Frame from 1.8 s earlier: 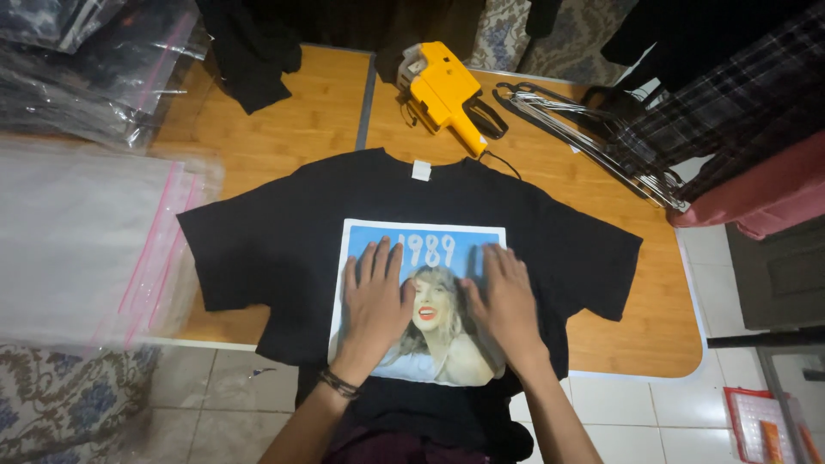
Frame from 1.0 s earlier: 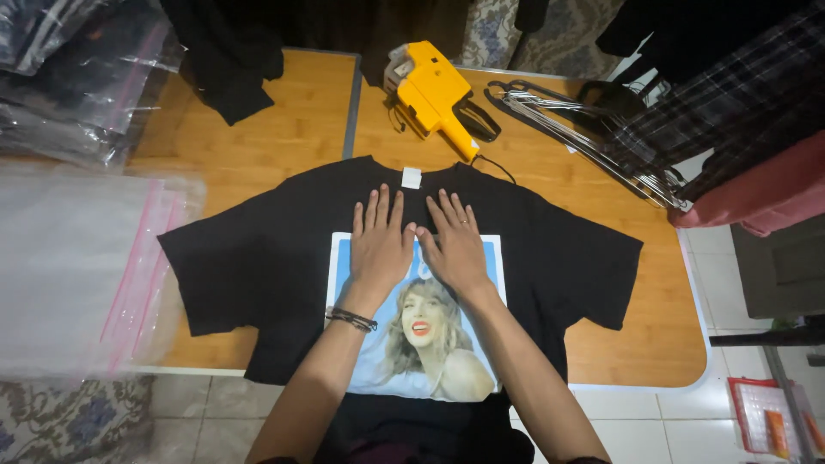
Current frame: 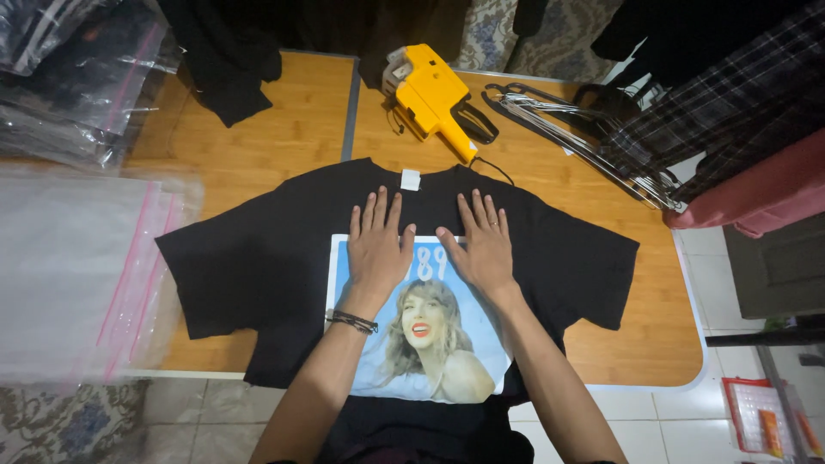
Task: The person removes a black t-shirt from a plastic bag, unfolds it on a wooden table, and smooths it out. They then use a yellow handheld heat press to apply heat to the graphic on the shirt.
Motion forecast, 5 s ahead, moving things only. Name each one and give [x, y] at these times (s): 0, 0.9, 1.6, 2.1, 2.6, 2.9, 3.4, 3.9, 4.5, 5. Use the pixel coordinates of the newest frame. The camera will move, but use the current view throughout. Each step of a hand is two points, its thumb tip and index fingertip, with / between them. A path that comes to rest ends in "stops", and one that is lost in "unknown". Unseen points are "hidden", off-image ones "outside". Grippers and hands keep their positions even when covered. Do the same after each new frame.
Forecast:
yellow handheld label gun: [433, 97] [433, 97] [433, 97] [436, 93] [436, 89] [445, 101] [435, 186] [435, 196] stops
left hand: [412, 227]/[395, 194] [444, 225]/[435, 195] [442, 220]/[444, 205] [441, 209]/[448, 208] [450, 216]/[455, 219] [417, 199]/[417, 191] [365, 179]/[366, 174] [377, 174]/[378, 183] [383, 177]/[382, 185] [381, 180]/[383, 192]
right hand: [439, 231]/[463, 196] [477, 222]/[486, 198] [481, 222]/[490, 198] [446, 145]/[466, 110] [443, 130]/[469, 106] [464, 143]/[484, 115] [477, 222]/[467, 211] [479, 230]/[473, 221] [474, 227]/[482, 202] [477, 235]/[494, 212]

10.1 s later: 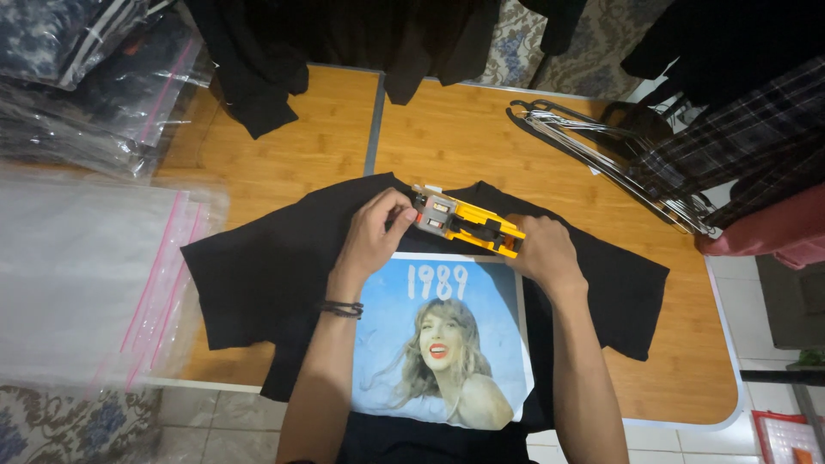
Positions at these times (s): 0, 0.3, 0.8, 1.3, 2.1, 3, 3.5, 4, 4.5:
left hand: [413, 207]/[405, 210] [414, 213]/[412, 212] [418, 214]/[414, 215] [415, 211]/[410, 217] [417, 221]/[415, 213] stops

